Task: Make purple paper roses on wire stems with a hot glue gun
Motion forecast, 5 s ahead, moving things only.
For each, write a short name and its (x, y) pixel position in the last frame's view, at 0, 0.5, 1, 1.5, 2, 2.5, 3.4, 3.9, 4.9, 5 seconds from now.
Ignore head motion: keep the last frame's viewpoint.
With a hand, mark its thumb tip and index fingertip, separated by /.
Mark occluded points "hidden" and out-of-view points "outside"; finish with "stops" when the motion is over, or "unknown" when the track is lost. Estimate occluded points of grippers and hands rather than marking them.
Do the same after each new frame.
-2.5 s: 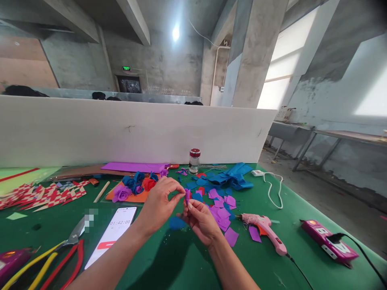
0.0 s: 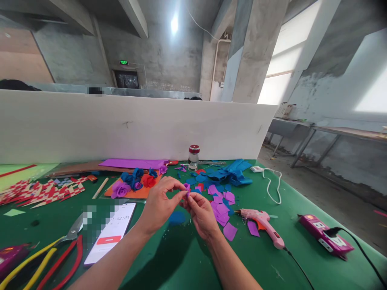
purple paper rosebud on wire stem: (187, 189) (187, 190) (186, 188) (186, 189) (186, 189) (188, 190) (187, 195) (179, 195) (184, 200) (184, 200)
left hand: (171, 189)/(172, 191) (172, 189)/(171, 194) (174, 190)/(173, 193) (171, 189)/(174, 190) (174, 188)/(174, 191) (173, 188)/(177, 189) (173, 203)/(176, 203) (170, 202)/(169, 203) (166, 202)/(170, 200) (166, 202)/(170, 201)
right hand: (174, 196)/(172, 198) (175, 194)/(171, 195) (175, 194)/(172, 195) (176, 195)/(172, 194) (176, 195)/(172, 194) (177, 195)/(173, 194) (174, 201)/(171, 206) (168, 204)/(168, 206) (174, 196)/(174, 198) (175, 195)/(174, 199)

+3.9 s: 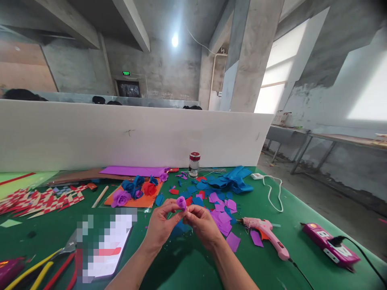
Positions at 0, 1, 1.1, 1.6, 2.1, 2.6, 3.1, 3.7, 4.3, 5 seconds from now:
purple paper rosebud on wire stem: (182, 203) (187, 208) (187, 209) (181, 200) (184, 201) (184, 200) (185, 201) (183, 200) (198, 236) (195, 249)
pink hot glue gun: (265, 231) (265, 231) (265, 231) (265, 231) (265, 231) (265, 231) (265, 231) (265, 231) (265, 231) (286, 229)
left hand: (173, 210)/(172, 212) (169, 210)/(173, 209) (169, 210)/(173, 209) (172, 208)/(171, 206) (177, 212)/(175, 211) (176, 211)/(175, 211) (177, 213)/(176, 212) (176, 210)/(173, 210) (188, 255)/(184, 257) (184, 266)/(179, 268)
right hand: (172, 212)/(171, 215) (178, 204)/(177, 206) (179, 203)/(177, 207) (174, 208)/(170, 204) (178, 203)/(174, 202) (176, 205)/(174, 207) (177, 206)/(174, 208) (176, 203)/(174, 205) (256, 233)/(249, 231) (274, 240)/(273, 238)

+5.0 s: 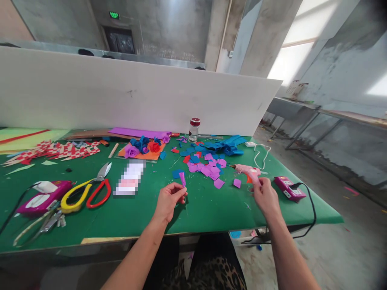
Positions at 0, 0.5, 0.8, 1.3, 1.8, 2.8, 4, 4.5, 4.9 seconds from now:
pink hot glue gun: (251, 173) (215, 188) (212, 190) (207, 191) (206, 192) (205, 191) (206, 191) (220, 185) (246, 176)
right hand: (240, 179)/(240, 180) (200, 197)/(201, 189) (196, 200)/(194, 193) (194, 201)/(191, 194) (193, 202)/(189, 194) (193, 202)/(189, 192) (194, 202)/(191, 191) (205, 191)/(206, 189) (232, 178)/(233, 180)

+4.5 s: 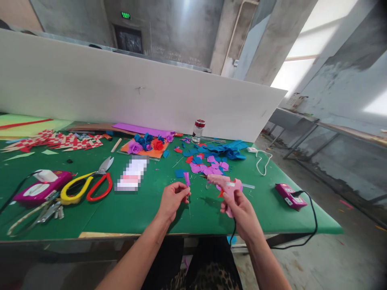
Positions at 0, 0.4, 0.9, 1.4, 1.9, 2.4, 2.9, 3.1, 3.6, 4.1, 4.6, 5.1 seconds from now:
purple paper rosebud on wire stem: (187, 180) (187, 180) (187, 180) (187, 180) (187, 180) (186, 180) (186, 180) (185, 180) (186, 179) (176, 149) (180, 154) (182, 156)
pink hot glue gun: (226, 186) (250, 180) (247, 183) stops
left hand: (177, 187)/(175, 189) (178, 187)/(175, 189) (179, 187)/(176, 189) (178, 188)/(176, 189) (179, 188)/(176, 189) (179, 187)/(176, 189) (179, 188)/(175, 190) (178, 188)/(175, 190) (177, 187)/(173, 186) (168, 156)/(167, 157) (172, 161)/(171, 164) (174, 162)/(173, 165)
right hand: (210, 192)/(210, 190) (235, 181)/(235, 184) (216, 179)/(214, 177) (178, 189)/(174, 184) (180, 191)/(174, 185) (179, 194)/(173, 181) (178, 198)/(172, 182) (178, 199)/(172, 182) (186, 185)/(180, 181) (174, 155)/(171, 157) (169, 159)/(168, 158) (169, 159)/(169, 161)

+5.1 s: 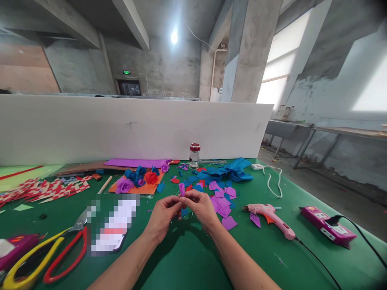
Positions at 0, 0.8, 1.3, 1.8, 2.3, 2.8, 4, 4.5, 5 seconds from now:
left hand: (173, 200)/(172, 203) (174, 200)/(170, 201) (177, 200)/(174, 202) (177, 201)/(173, 201) (173, 199)/(172, 200) (169, 198)/(169, 193) (170, 200)/(170, 200) (175, 202)/(175, 203) (167, 197)/(170, 193)
right hand: (166, 197)/(167, 198) (167, 195)/(168, 192) (170, 194)/(168, 191) (170, 194)/(168, 191) (169, 193)/(165, 194) (170, 197)/(166, 196) (174, 189)/(165, 192) (169, 195)/(169, 201) (165, 198)/(166, 205)

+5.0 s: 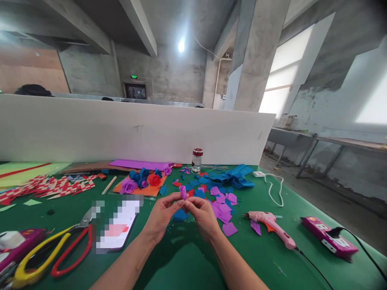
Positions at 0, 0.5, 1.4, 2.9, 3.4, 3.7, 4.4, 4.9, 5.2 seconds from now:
purple paper rosebud on wire stem: (183, 193) (181, 192) (178, 190) (185, 194) (182, 194) (188, 197) (195, 209) hidden hidden
pink hot glue gun: (270, 223) (270, 223) (270, 223) (270, 223) (270, 223) (270, 223) (270, 223) (277, 222) (260, 219)
purple paper petal: (232, 198) (232, 198) (232, 198) (234, 197) (206, 202) (195, 213) (198, 234) (196, 241) (196, 240)
left hand: (171, 200)/(174, 196) (170, 199)/(171, 199) (170, 195)/(168, 194) (177, 204)/(176, 199) (178, 205)/(175, 200) (181, 210)/(177, 210) (184, 224)/(180, 228) (183, 232)/(179, 235) (184, 232)/(179, 235)
right hand: (170, 200)/(169, 208) (168, 204)/(167, 207) (170, 202)/(168, 201) (220, 200)/(218, 199) (193, 200)/(199, 204) (179, 213)/(186, 214) (266, 219)/(271, 222) (277, 229)/(277, 233) (263, 232)/(259, 224)

